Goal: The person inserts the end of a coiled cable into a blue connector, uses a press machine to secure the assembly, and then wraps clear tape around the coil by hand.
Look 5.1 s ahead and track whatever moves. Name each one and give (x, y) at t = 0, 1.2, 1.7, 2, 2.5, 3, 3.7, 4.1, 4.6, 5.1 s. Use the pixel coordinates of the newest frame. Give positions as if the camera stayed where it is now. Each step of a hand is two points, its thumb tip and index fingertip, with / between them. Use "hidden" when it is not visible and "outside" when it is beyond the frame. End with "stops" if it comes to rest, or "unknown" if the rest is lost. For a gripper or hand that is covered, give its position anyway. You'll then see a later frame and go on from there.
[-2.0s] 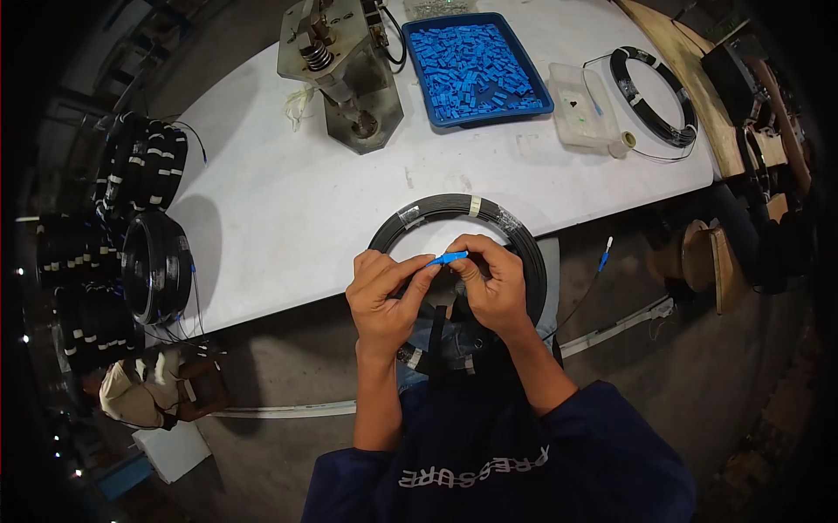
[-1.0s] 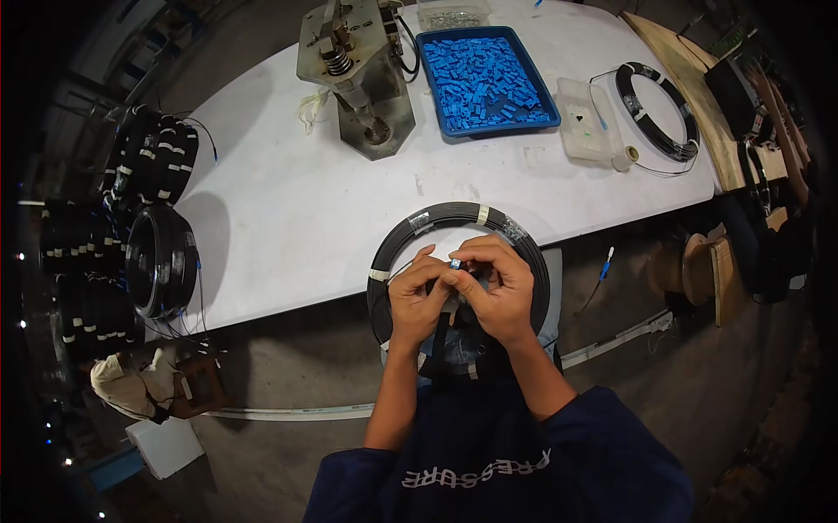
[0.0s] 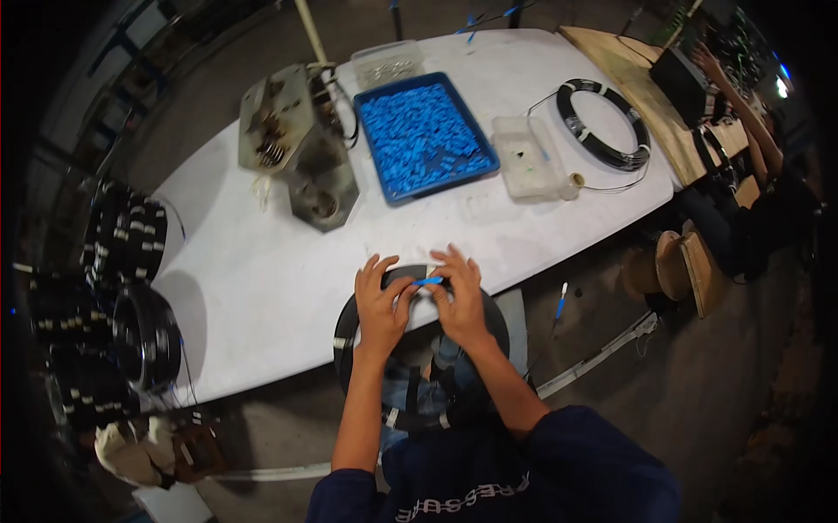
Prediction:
black coiled cable: (420, 348) (485, 238) (495, 221) (493, 220) (491, 221) (485, 235) (454, 288) (406, 342) (387, 355) (388, 363)
blue connector: (429, 281) (499, 183) (508, 177) (508, 178) (508, 179) (507, 177) (472, 210) (402, 265) (382, 310) (384, 335)
left hand: (412, 287)/(409, 279) (494, 187)/(499, 180) (509, 178)/(507, 178) (507, 180)/(508, 178) (507, 182)/(508, 178) (504, 180)/(506, 177) (470, 214)/(472, 208) (400, 273)/(400, 262) (383, 317)/(378, 302) (385, 344)/(376, 331)
right hand: (427, 285)/(435, 275) (516, 195)/(523, 185) (550, 179)/(547, 163) (528, 177)/(524, 170) (523, 181)/(520, 181) (526, 161)/(530, 160) (496, 228)/(499, 221) (429, 271)/(431, 259) (406, 305)/(407, 291) (399, 329)/(397, 315)

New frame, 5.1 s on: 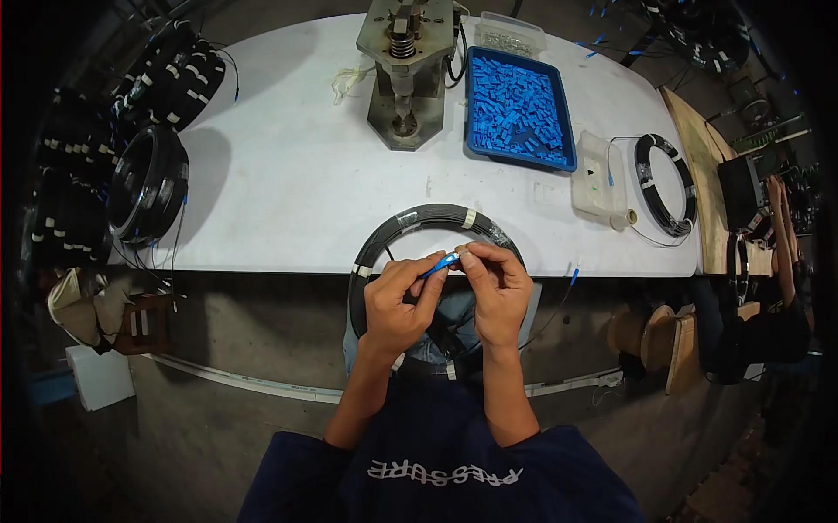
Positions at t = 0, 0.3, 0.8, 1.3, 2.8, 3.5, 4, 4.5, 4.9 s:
blue connector: (445, 261) (448, 263) (448, 263) (449, 261) (466, 241) (464, 247) (464, 245) (465, 246) (453, 231)
left hand: (439, 271)/(437, 254) (443, 273)/(442, 255) (441, 273)/(441, 253) (439, 270)/(440, 252) (454, 279)/(451, 270) (451, 283)/(446, 275) (451, 282)/(447, 272) (453, 282)/(449, 272) (431, 248)/(431, 239)
right hand: (465, 261)/(469, 247) (466, 263)/(470, 249) (465, 262)/(466, 248) (462, 265)/(466, 245) (463, 253)/(474, 218) (458, 259)/(469, 225) (458, 256)/(468, 227) (457, 256)/(467, 231) (464, 252)/(484, 214)

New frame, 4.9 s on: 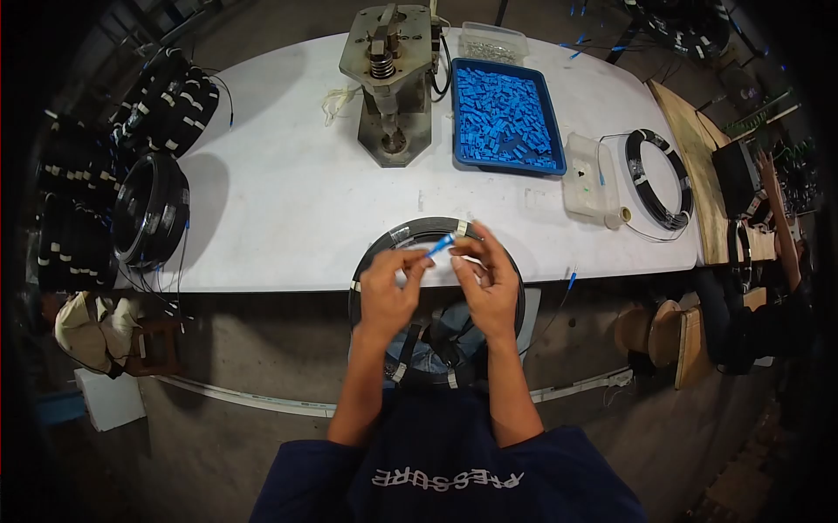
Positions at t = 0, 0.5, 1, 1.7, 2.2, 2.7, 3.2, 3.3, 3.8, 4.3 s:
black coiled cable: (437, 302) (433, 303) (435, 304) (406, 224) (373, 184) (382, 175) (377, 181) (379, 186) (394, 273) (396, 280)
blue connector: (443, 243) (349, 199) (391, 195) (310, 132) (245, 155) (277, 146) hidden hidden hidden hidden
left hand: (422, 261)/(421, 253) (340, 235)/(336, 217) (379, 286)/(349, 264) (334, 237)/(303, 220) (323, 221)/(304, 212) (308, 192)/(301, 183) (312, 211)/(306, 209) (314, 218)/(308, 218) (343, 300)/(342, 310) (338, 302)/(304, 295)
right hand: (454, 263)/(472, 225) (493, 279)/(513, 244) (501, 286)/(518, 264) (491, 212)/(500, 163) (398, 147)/(370, 99) (424, 200)/(425, 180) (436, 177)/(479, 139) (450, 180)/(482, 144) (453, 243)/(462, 209) (460, 254)/(471, 220)

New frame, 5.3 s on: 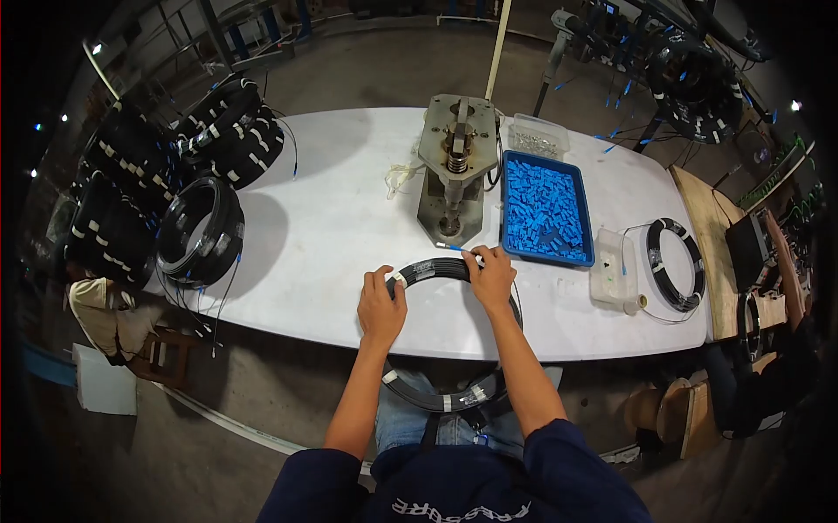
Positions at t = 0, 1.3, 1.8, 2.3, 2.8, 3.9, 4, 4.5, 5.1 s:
black coiled cable: (448, 335) (439, 325) (448, 322) (443, 314) stops
blue connector: hidden (328, 289) (321, 327) (326, 304) stops
left hand: (396, 281)/(386, 267) (432, 252)/(433, 249) (425, 250)/(425, 247) (438, 228)/(436, 226) (440, 224)/(436, 229) (439, 221)/(437, 221) stops
right hand: (466, 253)/(473, 254) (470, 263)/(471, 256) (461, 248)/(460, 242) (466, 226)/(471, 231) stops

